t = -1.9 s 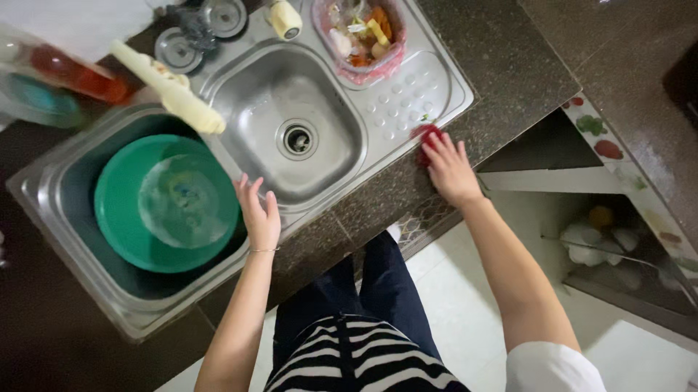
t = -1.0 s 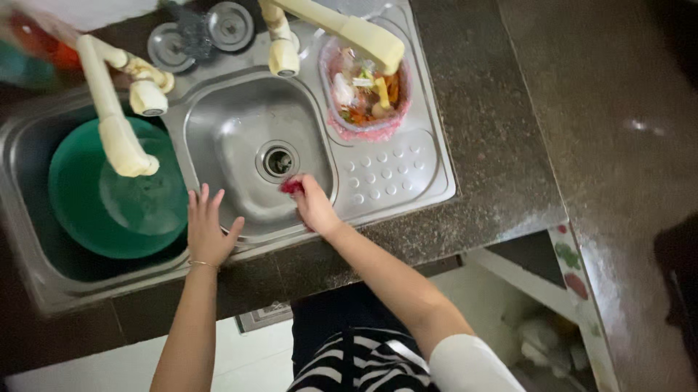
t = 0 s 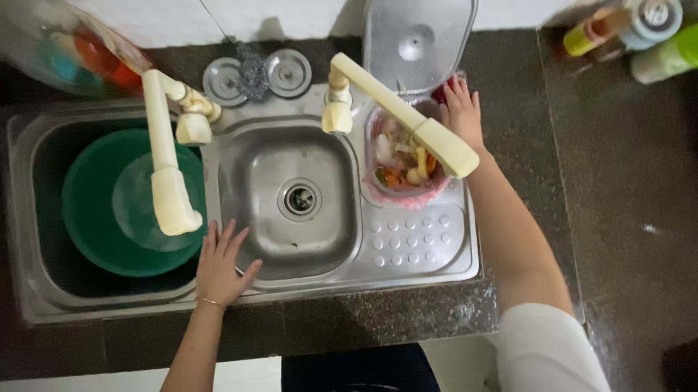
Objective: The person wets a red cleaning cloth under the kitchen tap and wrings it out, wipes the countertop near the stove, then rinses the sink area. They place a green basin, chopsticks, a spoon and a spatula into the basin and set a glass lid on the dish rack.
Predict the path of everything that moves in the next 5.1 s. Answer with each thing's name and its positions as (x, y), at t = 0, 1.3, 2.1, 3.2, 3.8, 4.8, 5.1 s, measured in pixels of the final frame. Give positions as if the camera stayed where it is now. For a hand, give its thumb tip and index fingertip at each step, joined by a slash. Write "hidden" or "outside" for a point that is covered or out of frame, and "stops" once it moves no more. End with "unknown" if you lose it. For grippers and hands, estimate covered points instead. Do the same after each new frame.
red cleaning cloth: (449, 89) (389, 259) (178, 157) (255, 260) (424, 226) (234, 205) (275, 193)
left hand: (260, 261)/(245, 229) (111, 271)/(152, 239) (91, 284)/(47, 276) (102, 284)/(55, 271) (160, 201)/(131, 179) (176, 157)/(219, 165) (123, 222)/(167, 221)
right hand: (441, 106)/(446, 79) (388, 276)/(375, 263) (173, 151)/(178, 139) (261, 262)/(257, 259) (433, 220)/(427, 208) (227, 222)/(224, 197) (289, 171)/(275, 168)

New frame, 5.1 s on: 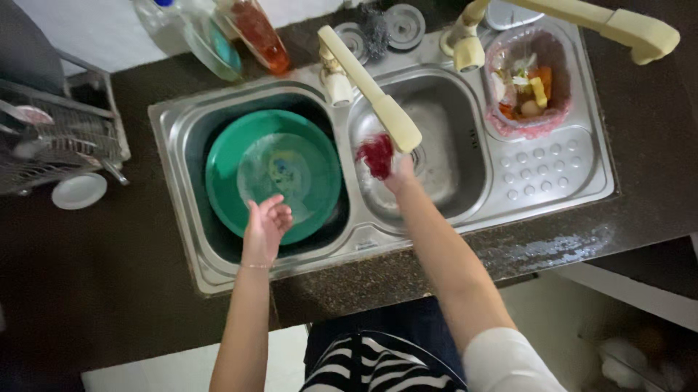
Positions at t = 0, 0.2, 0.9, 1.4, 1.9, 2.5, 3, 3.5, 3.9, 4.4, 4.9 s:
red cleaning cloth: (376, 156) (374, 161) (407, 164) (359, 180) (443, 157) (416, 209) (375, 159) (426, 136) (405, 150) (389, 165) (421, 197)
green plastic basin: (274, 176) (274, 176) (274, 176) (274, 176) (274, 176) (274, 176) (274, 176) (265, 165) (275, 164) (239, 165) (187, 147)
cream swivel faucet: (369, 89) (369, 89) (369, 89) (369, 89) (369, 89) (369, 89) (369, 89) (365, 61) (353, 72) stops
left hand: (252, 198)/(284, 196) (287, 191)/(308, 191) (403, 128)/(415, 138) (354, 181)/(359, 168) (379, 218)/(368, 187) (375, 208)/(363, 177) (378, 194)/(357, 158) (255, 193)/(231, 199) (260, 198)/(253, 201) (252, 186)/(242, 186) (205, 182)/(201, 203)
right hand: (389, 132)/(373, 132) (379, 145)/(368, 148) (424, 166)/(427, 163) (358, 160)/(357, 159) (423, 172)/(424, 160) (409, 209)/(404, 204) (364, 146)/(357, 147) (402, 131)/(419, 112) (377, 142)/(403, 127) (375, 159)/(391, 160) (405, 194)/(427, 187)

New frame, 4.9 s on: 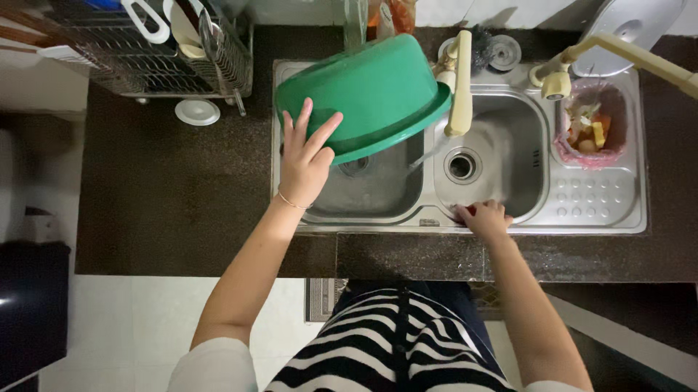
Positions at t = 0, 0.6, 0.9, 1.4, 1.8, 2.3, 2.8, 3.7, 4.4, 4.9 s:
red cleaning cloth: (466, 211) (467, 211) (475, 216) (466, 212) (467, 212) (467, 212) (465, 211) (466, 210) (468, 204) (440, 189)
green plastic basin: (362, 100) (379, 172) (395, 201) (363, 196) (433, 198) (369, 149) (350, 123) (389, 147) (337, 111) (327, 129)
cream swivel faucet: (461, 85) (461, 85) (461, 85) (461, 85) (461, 85) (461, 85) (461, 85) (461, 85) (461, 85) (444, 92)
left hand: (322, 140)/(316, 156) (312, 189)/(314, 177) (322, 210)/(329, 204) (291, 207)/(295, 191) (354, 199)/(363, 187) (308, 164)/(304, 143) (301, 165)/(290, 179) (344, 180)/(340, 172) (301, 160)/(295, 169) (286, 188)/(284, 183)
right hand: (454, 204)/(471, 204) (457, 209)/(468, 207) (460, 211)/(470, 210) (459, 211)/(468, 209) (453, 206)/(459, 201) (459, 208)/(467, 207) (457, 209)/(466, 208) (459, 208)/(469, 206) (459, 199)/(470, 200) (422, 147)/(416, 146)

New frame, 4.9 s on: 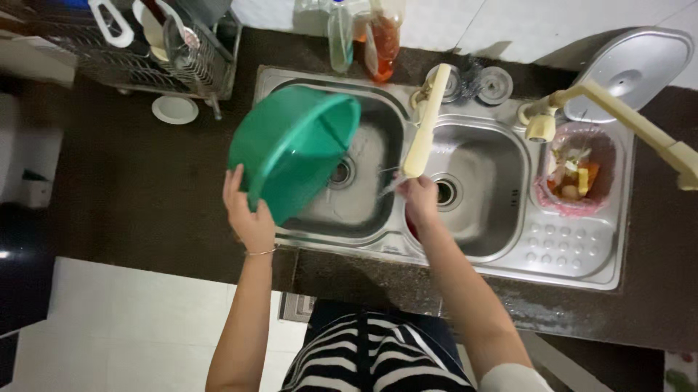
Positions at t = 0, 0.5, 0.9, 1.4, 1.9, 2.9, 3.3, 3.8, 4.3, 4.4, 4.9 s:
green plastic basin: (292, 152) (297, 163) (326, 171) (331, 166) stops
cream swivel faucet: (429, 122) (421, 121) (453, 127) (463, 126) (481, 114) (477, 107) stops
left hand: (256, 199)/(253, 195) (261, 205)/(247, 183) (285, 194)/(275, 182) (293, 191)/(281, 190) (297, 205)/(298, 193) (294, 188)/(310, 180) (144, 108)/(107, 92) (132, 17)/outside (140, 10)/outside (136, 3)/outside outside
right hand: (406, 171)/(401, 168) (407, 148)/(400, 147) (459, 165)/(451, 165) (429, 120)/(424, 117) (454, 99)/(427, 95) (381, 181)/(377, 202) (381, 184)/(381, 202) (365, 206)/(375, 212) (359, 212)/(368, 217) (359, 213)/(368, 218) (360, 217)/(367, 223)

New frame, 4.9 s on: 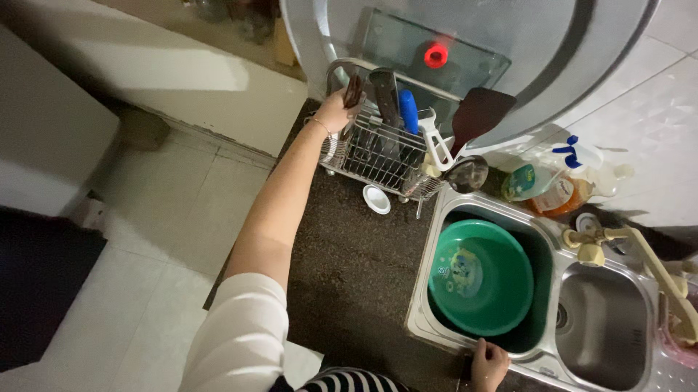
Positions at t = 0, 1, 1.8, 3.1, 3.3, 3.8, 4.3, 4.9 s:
bunch of wooden chopsticks with white rice spoon: (349, 103) (333, 88) (482, 221) (636, 365) (637, 363) (626, 355) (586, 320) (477, 284)
left hand: (365, 104)/(365, 92) (345, 65)/(337, 68) (461, 197)/(456, 185) (569, 334)/(570, 325) (566, 335)/(569, 326) (556, 330)/(560, 322) (562, 302)/(555, 288) (483, 264)/(475, 258)
right hand: (480, 329)/(484, 336) (477, 324)/(481, 332) (463, 312)/(462, 312) (628, 372)/(620, 367) (627, 376)/(621, 369) (631, 377)/(628, 371) (548, 315)/(532, 311) (501, 349)/(503, 357)

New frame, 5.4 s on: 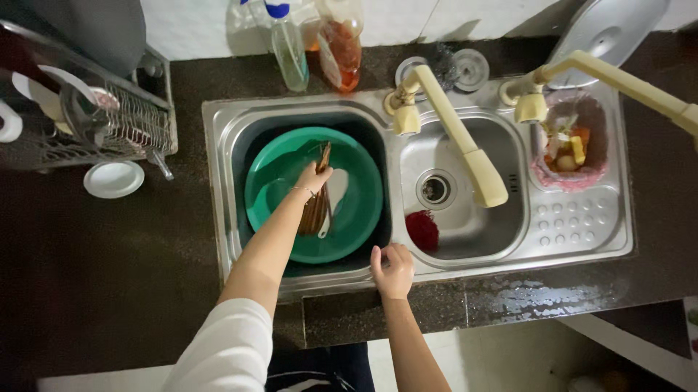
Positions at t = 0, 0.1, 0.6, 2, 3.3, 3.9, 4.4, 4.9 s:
white vegetable peeler: (8, 122) (8, 122) (8, 122) (139, 180) hidden hidden hidden hidden
dark brown spatula: (17, 54) (17, 54) (17, 54) (17, 54) (17, 54) outside outside outside
left hand: (338, 164)/(326, 162) (335, 163)/(326, 163) (312, 188)/(297, 165) (215, 169)/(225, 157) (145, 51)/(39, 20) (112, 26)/(65, 17) (109, 19)/(61, 2) (101, 16)/outside
right hand: (376, 247)/(383, 258) (376, 246)/(382, 258) (380, 233)/(387, 244) (380, 209)/(388, 218) (382, 208)/(390, 219) stops

